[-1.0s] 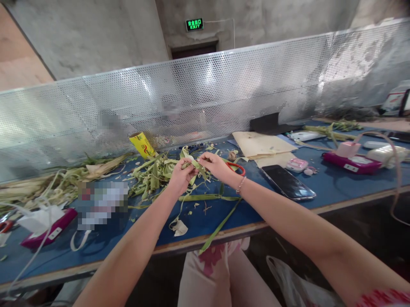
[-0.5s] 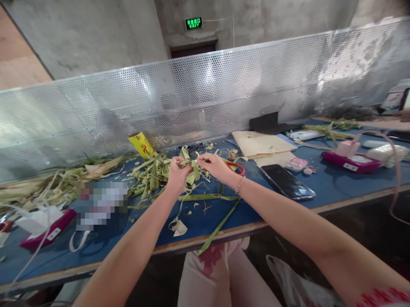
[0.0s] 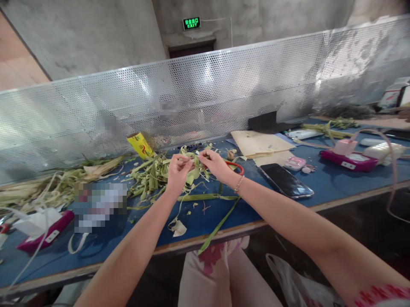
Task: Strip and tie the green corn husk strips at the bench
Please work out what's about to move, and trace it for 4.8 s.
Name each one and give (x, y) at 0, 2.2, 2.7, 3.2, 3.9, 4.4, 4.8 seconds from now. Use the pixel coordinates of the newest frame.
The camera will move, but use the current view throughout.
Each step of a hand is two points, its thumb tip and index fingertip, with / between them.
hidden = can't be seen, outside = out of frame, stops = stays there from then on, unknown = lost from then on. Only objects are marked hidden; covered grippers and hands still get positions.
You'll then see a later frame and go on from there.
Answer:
left hand: (192, 161)/(186, 159) (183, 161)/(185, 166) (185, 158)/(183, 163) (173, 158)/(174, 162) (178, 158)/(172, 153) (201, 167)/(199, 169) (191, 163)/(188, 165)
right hand: (199, 157)/(200, 160) (190, 163)/(189, 166) (200, 152)/(197, 152) (205, 147)/(201, 146) (210, 144)/(207, 146) (208, 145)/(212, 142) (195, 166)/(193, 160)

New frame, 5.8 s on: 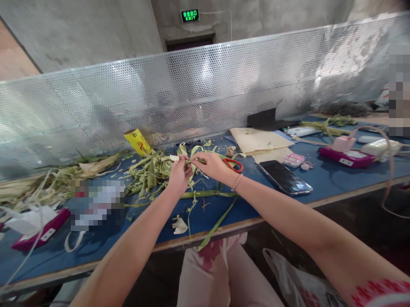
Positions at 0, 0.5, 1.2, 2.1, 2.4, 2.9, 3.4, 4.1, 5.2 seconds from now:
small bunch of pale green corn husk strips: (188, 163) (188, 162) (188, 163) (189, 162) (189, 163) (191, 165) (190, 168) (189, 165) (197, 165)
left hand: (185, 153)/(187, 160) (182, 151)/(185, 160) (188, 155)/(186, 163) (189, 155)/(190, 160) (187, 157)/(189, 162) (191, 158)/(192, 166) (189, 159)/(186, 164) (184, 152)/(185, 159) (195, 162)/(195, 164)

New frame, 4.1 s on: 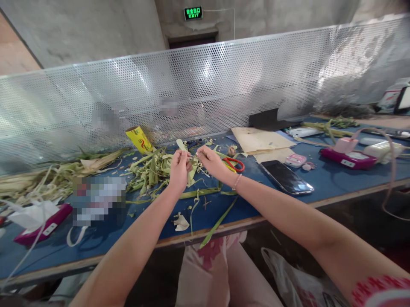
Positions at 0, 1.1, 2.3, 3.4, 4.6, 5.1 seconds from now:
small bunch of pale green corn husk strips: (191, 163) (199, 163) (199, 162) (192, 164) (195, 163) (190, 162)
left hand: (186, 150)/(187, 157) (197, 160)/(197, 162) (199, 159)/(200, 163) (198, 161)/(198, 162) (193, 158)/(194, 157) (188, 152)/(194, 157)
right hand: (198, 154)/(199, 157) (200, 157)/(194, 153) (199, 158)/(197, 159) (198, 158)/(195, 158) (199, 159)/(196, 157) (195, 161)/(194, 164)

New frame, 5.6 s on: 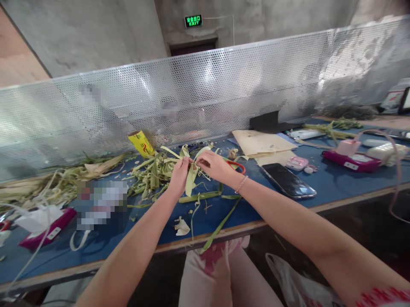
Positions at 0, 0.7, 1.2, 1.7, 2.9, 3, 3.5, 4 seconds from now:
left hand: (189, 154)/(192, 162) (196, 169)/(195, 165) (197, 162)/(195, 166) (196, 161)/(193, 165) (198, 161)/(195, 166) (197, 161)/(195, 166) (194, 160)/(195, 164) (198, 166)/(195, 169)

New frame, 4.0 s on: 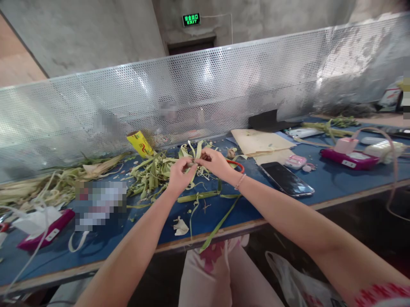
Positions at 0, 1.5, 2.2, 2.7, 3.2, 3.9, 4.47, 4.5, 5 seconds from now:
right hand: (195, 161)/(201, 162) (198, 159)/(197, 158) (205, 168)/(186, 156) (202, 163)/(197, 164) (206, 172)/(194, 166) (202, 160)/(206, 160) (204, 155)/(207, 161) (203, 155)/(206, 161) (195, 165)/(198, 171)

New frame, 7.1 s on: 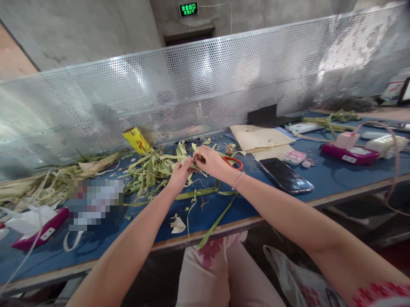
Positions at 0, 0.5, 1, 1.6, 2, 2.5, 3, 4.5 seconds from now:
left hand: (192, 158)/(195, 162) (189, 160)/(190, 163) (192, 160)/(194, 164) (194, 163)/(195, 164) (191, 163)/(196, 163) (194, 163)/(191, 159) (195, 160)/(188, 157) (192, 157)/(189, 162)
right hand: (198, 160)/(196, 161) (191, 167)/(187, 168) (189, 161)/(197, 164) (191, 161)/(194, 161) (195, 160)/(200, 158) (192, 161)/(193, 162) (196, 158)/(196, 157) (196, 157)/(195, 155)

